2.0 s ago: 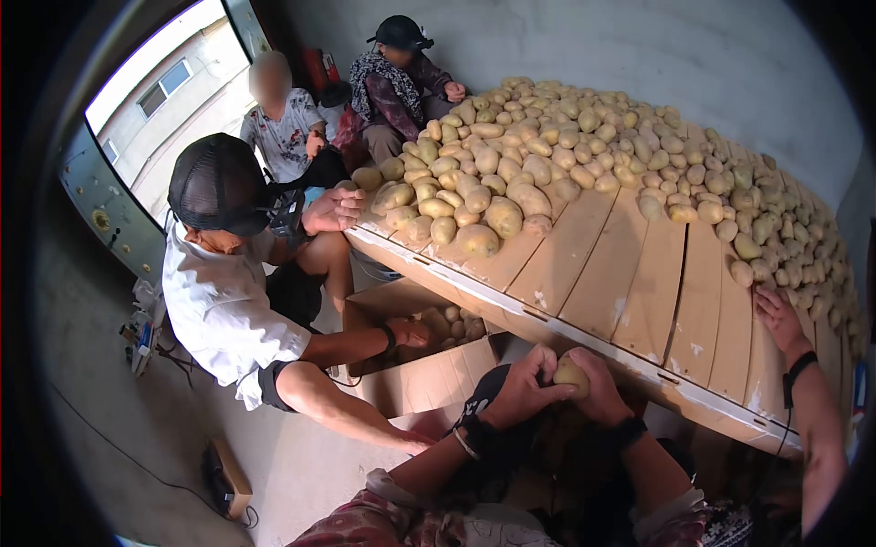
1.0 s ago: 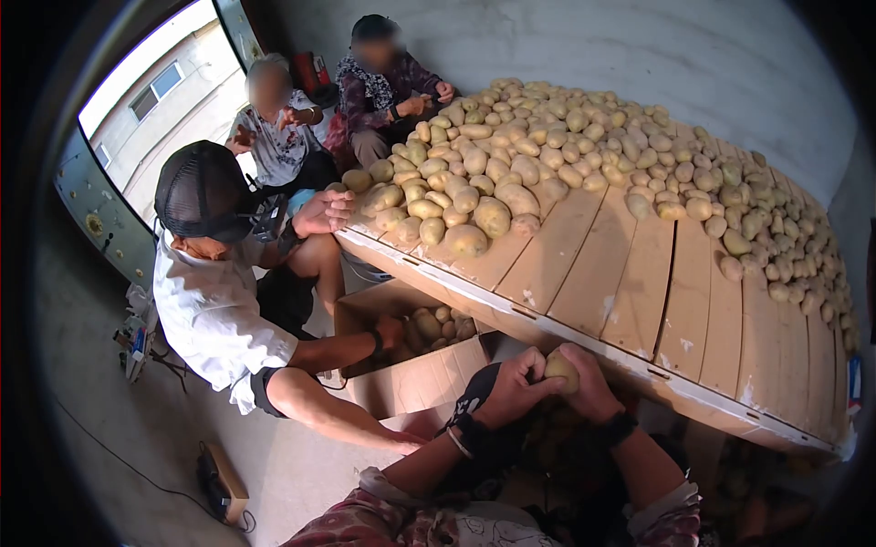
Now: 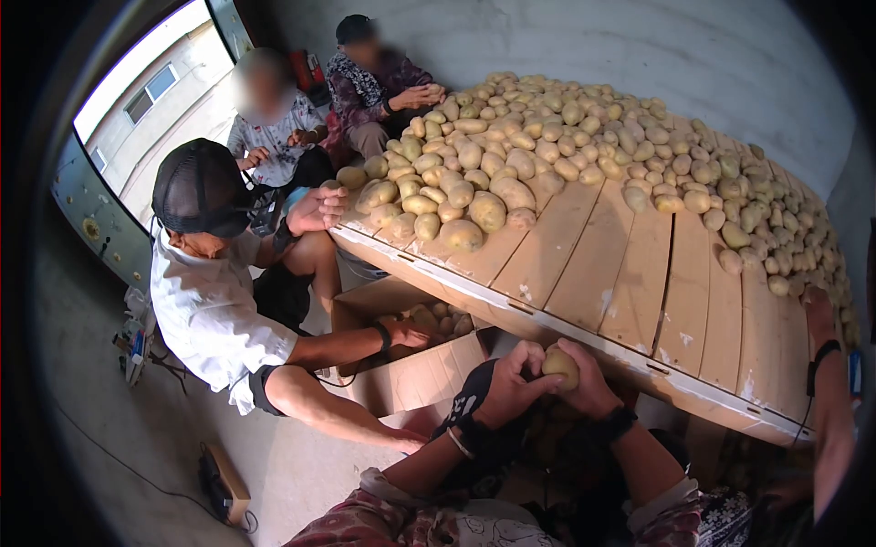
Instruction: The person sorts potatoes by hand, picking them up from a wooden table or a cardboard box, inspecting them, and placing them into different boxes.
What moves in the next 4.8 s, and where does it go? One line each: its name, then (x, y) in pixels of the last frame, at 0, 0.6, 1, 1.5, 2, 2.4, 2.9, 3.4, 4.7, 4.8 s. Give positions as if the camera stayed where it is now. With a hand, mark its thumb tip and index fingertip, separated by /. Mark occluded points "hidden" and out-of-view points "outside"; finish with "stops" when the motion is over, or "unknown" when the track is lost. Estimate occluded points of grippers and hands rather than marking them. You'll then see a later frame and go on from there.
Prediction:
round yellow potato: (560, 368) (561, 370) (560, 372) (560, 368) (609, 343) (604, 348) (574, 363) (566, 361) stops
left hand: (559, 379)/(539, 366) (560, 381)/(541, 367) (561, 381)/(539, 368) (561, 379)/(536, 371) (565, 383)/(555, 377) (560, 376)/(566, 353) (562, 377)/(562, 340) (558, 372)/(558, 344) (558, 373)/(549, 347) (557, 374)/(549, 349)
right hand: (553, 357)/(548, 358) (552, 371)/(551, 349) (546, 379)/(550, 353) (546, 369)/(554, 357) (624, 315)/(607, 320) (618, 319)/(600, 324) (576, 340)/(561, 344) (577, 332)/(557, 340) (576, 335)/(555, 346) (575, 336)/(554, 349)

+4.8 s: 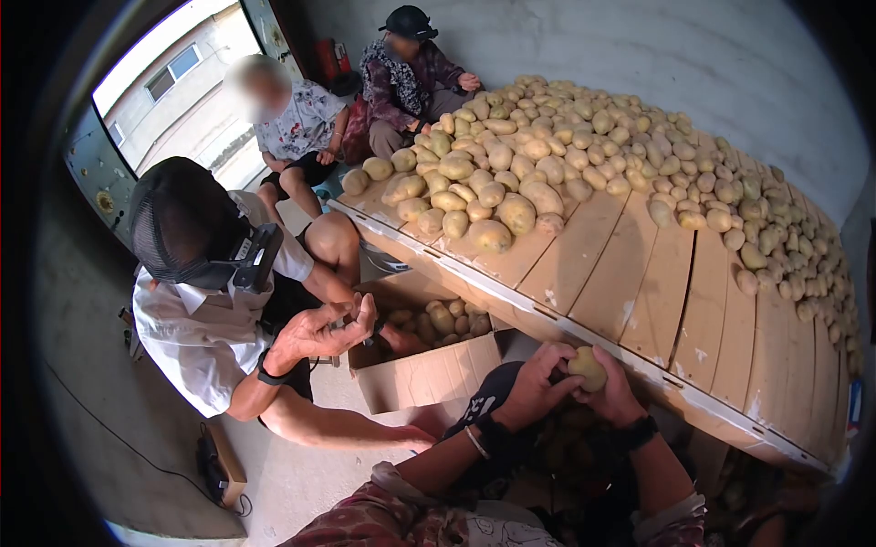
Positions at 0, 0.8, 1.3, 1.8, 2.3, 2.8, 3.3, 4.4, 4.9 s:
round yellow potato: (587, 369) (589, 369) (607, 372) (675, 382) hidden hidden hidden hidden hidden
plump golden potato: hidden hidden hidden hidden hidden hidden hidden (720, 227) (707, 257)
left hand: (580, 382)/(574, 356) (577, 382)/(568, 364) (565, 361)/(563, 366) (545, 357)/(542, 361) (557, 364)/(548, 366) (558, 367)/(556, 363) (592, 349)/(594, 344) (594, 226)/(596, 229) (600, 239)/(604, 237)
right hand: (599, 345)/(578, 356) (601, 348)/(576, 365) (622, 340)/(587, 368) (696, 355)/(668, 363) (704, 355)/(690, 345) (751, 356)/(739, 346) (751, 354)/(740, 341) (707, 206)/(712, 200) (694, 238)/(698, 224)

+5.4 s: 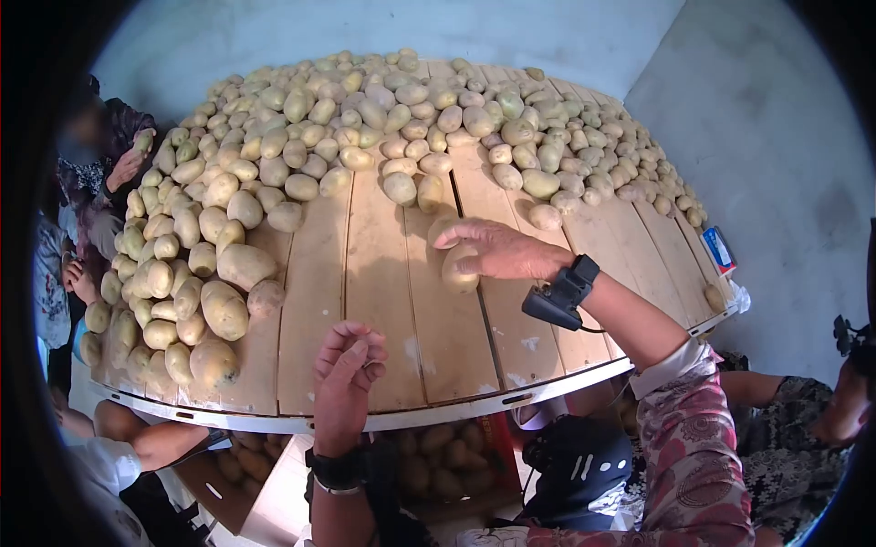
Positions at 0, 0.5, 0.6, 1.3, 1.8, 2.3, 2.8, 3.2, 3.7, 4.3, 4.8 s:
oval tan potato: hidden hidden hidden hidden hidden (457, 150) (435, 203) (431, 216) stops
plump golden potato: (461, 268) (358, 194) stops
greenish yellow potato: (478, 120) (476, 120) (477, 117) (454, 171) (445, 205) (436, 248) stops
large oblong potato: hidden hidden hidden (460, 131) (443, 120) (415, 191) (383, 292) stops
oval yellow potato: hidden hidden hidden hidden hidden hidden hidden hidden hidden (382, 142) (338, 224)
left hand: (354, 345)/(359, 325) (295, 323)/(301, 292) (292, 315)/(296, 285) (302, 313)/(301, 292) (279, 310)/(280, 288) (270, 305)/(273, 287) (274, 314)/(278, 293) (244, 321)/(250, 298) (232, 316)/(240, 297) (248, 320)/(258, 296) (338, 356)/(325, 315)
right hand: (458, 278)/(443, 251) (478, 139)/(478, 116) (475, 128)/(480, 104) (458, 189)/(443, 163) (444, 139)/(438, 115) (436, 147)/(447, 150) (436, 181)/(440, 181) (412, 135)/(424, 130) (404, 131)/(418, 139) (381, 144)/(391, 148) (350, 232)/(362, 213)

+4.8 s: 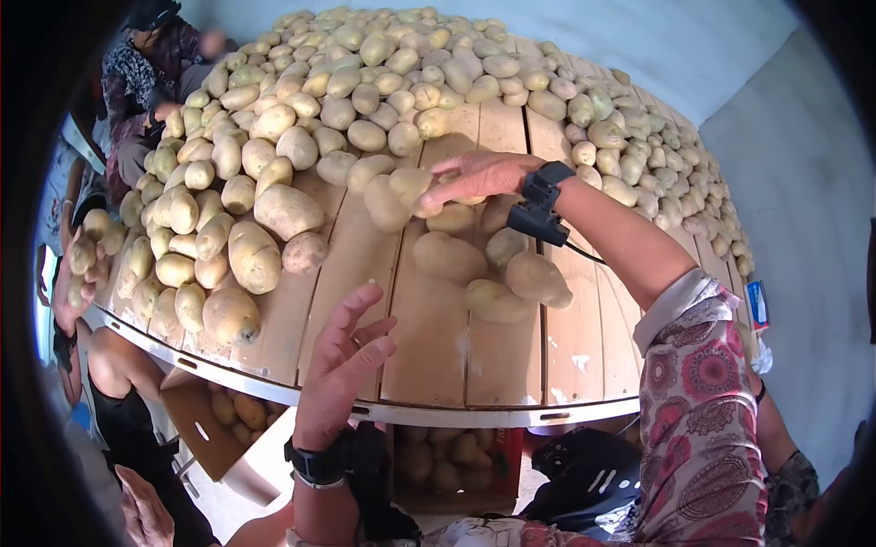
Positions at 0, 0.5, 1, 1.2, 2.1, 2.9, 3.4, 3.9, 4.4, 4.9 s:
oval tan potato: (534, 276) (534, 276) (525, 315) (518, 325) (483, 400) hidden (534, 488) (484, 489) (438, 507) (442, 503)
long pale potato: (556, 294) hidden hidden hidden (514, 340) (511, 330) stops
greenish yellow potato: (495, 301) (495, 297) (494, 293) (489, 297) (470, 324) stops
oval yellow potato: (409, 187) (360, 297) (346, 294) (356, 290) (386, 358) (379, 347) stops
left hand: (389, 347)/(379, 293) (390, 366)/(365, 306) (360, 337)/(338, 286) (369, 325)/(347, 282) (376, 367)/(335, 334) (366, 490)/(363, 480) (359, 496)/(358, 489) (457, 534)/(460, 507) (458, 537)/(453, 503) (438, 538)/(442, 513)
right hand: (425, 202)/(435, 180) (391, 345)/(370, 287) (496, 299)/(515, 272) (487, 317)/(509, 276) (539, 334)/(544, 300) unknown

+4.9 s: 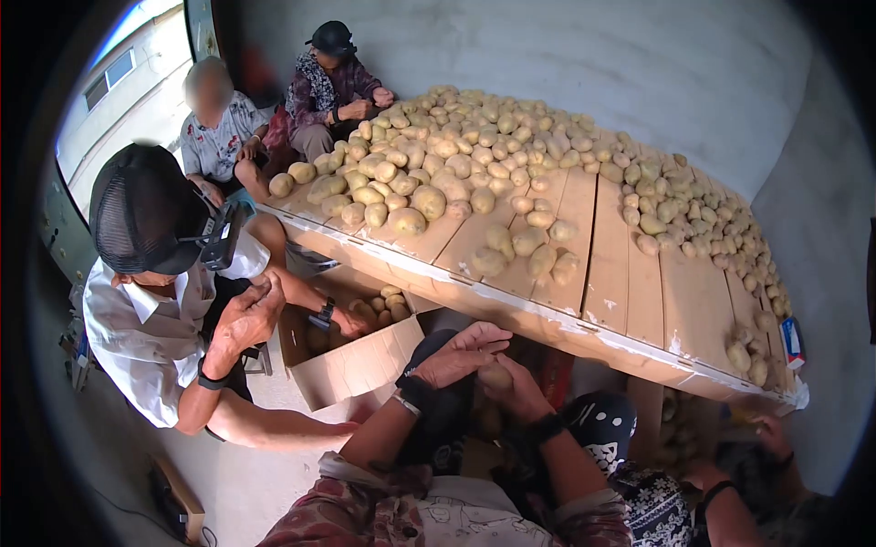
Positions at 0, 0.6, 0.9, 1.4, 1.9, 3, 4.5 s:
oval tan potato: (494, 376) (531, 380) hidden hidden hidden hidden hidden
long pale potato: (565, 268) (565, 268) (565, 268) (565, 268) (565, 268) (573, 276) (503, 330)
left hand: (490, 358)/(500, 336) (458, 329)/(477, 314) (419, 317)/(438, 301) (430, 321)/(450, 308) (431, 325)/(450, 311) (464, 337)/(483, 327) (490, 330)/(511, 336)
right hand: (495, 369)/(490, 360) (539, 355)/(531, 367) (556, 349)/(553, 344) (541, 354)/(535, 351) (534, 359)/(528, 356) (595, 291)/(605, 280) (536, 339)/(531, 319)

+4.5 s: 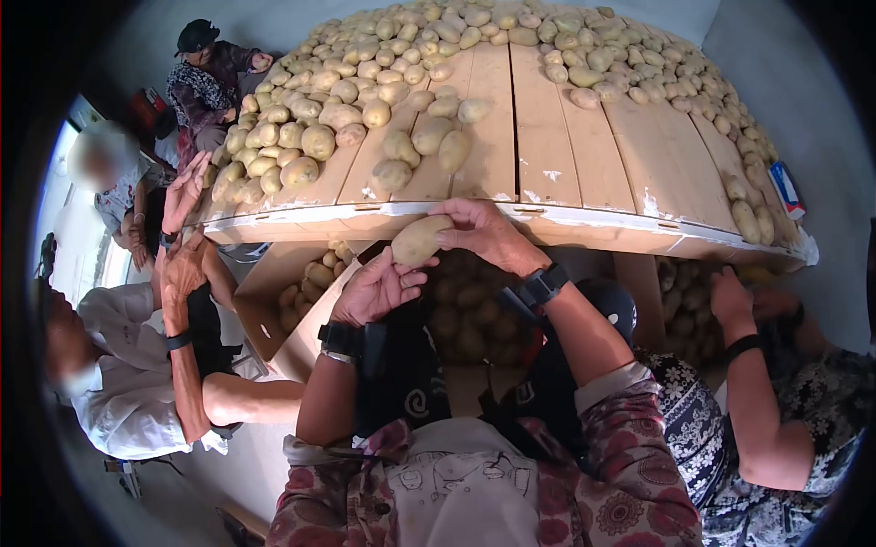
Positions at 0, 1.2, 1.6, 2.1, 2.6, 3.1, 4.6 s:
long pale potato: (422, 239) (424, 260) (394, 225) (421, 244) (464, 248) hidden hidden
left hand: (386, 246)/(420, 243) (386, 255)/(416, 252) (367, 244)/(394, 227) (371, 258)/(393, 239) (361, 252)/(387, 234) unknown
right hand: (439, 237)/(430, 215) (424, 277)/(416, 250) (552, 151)/(521, 150) (462, 218)/(450, 201) (460, 261)/(447, 234) (460, 289)/(452, 268) (463, 290)/(456, 270)

